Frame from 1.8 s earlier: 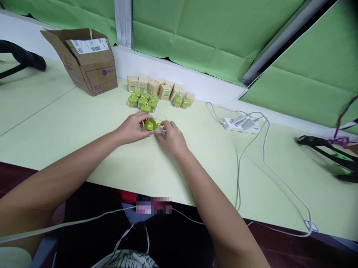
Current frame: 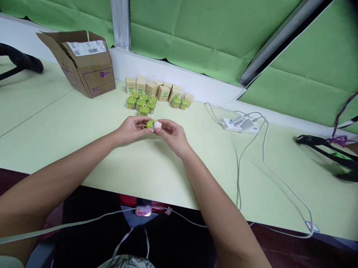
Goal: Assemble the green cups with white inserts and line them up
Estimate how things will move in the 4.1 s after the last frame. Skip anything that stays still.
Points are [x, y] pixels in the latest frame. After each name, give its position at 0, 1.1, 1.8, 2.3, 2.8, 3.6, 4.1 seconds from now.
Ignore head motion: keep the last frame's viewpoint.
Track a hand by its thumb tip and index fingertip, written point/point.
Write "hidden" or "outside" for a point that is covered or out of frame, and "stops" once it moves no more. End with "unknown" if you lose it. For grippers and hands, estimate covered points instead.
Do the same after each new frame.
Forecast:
green cup lid with loop: [150, 125] [148, 126] [148, 126] [148, 126] [148, 126] [148, 126] [138, 115]
white insert: [158, 127] [155, 128] [155, 126] [155, 126] [154, 128] [154, 128] [144, 113]
left hand: [155, 132]/[155, 122] [153, 129]/[155, 123] [152, 127]/[155, 121] [152, 127]/[156, 123] [152, 128]/[156, 122] [151, 125]/[155, 121] [140, 109]/[142, 112]
right hand: [155, 129]/[157, 123] [153, 131]/[154, 125] [153, 130]/[154, 124] [153, 130]/[153, 124] [151, 132]/[155, 125] [154, 129]/[156, 120] [165, 128]/[165, 120]

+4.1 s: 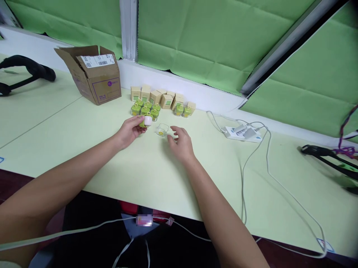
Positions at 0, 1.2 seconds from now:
green cup lid with loop: [143, 122] [153, 136]
clear plastic cup: [163, 131] [154, 143]
left hand: [145, 117]/[147, 119] [157, 144]/[158, 132]
right hand: [169, 136]/[168, 127] [153, 146]/[158, 134]

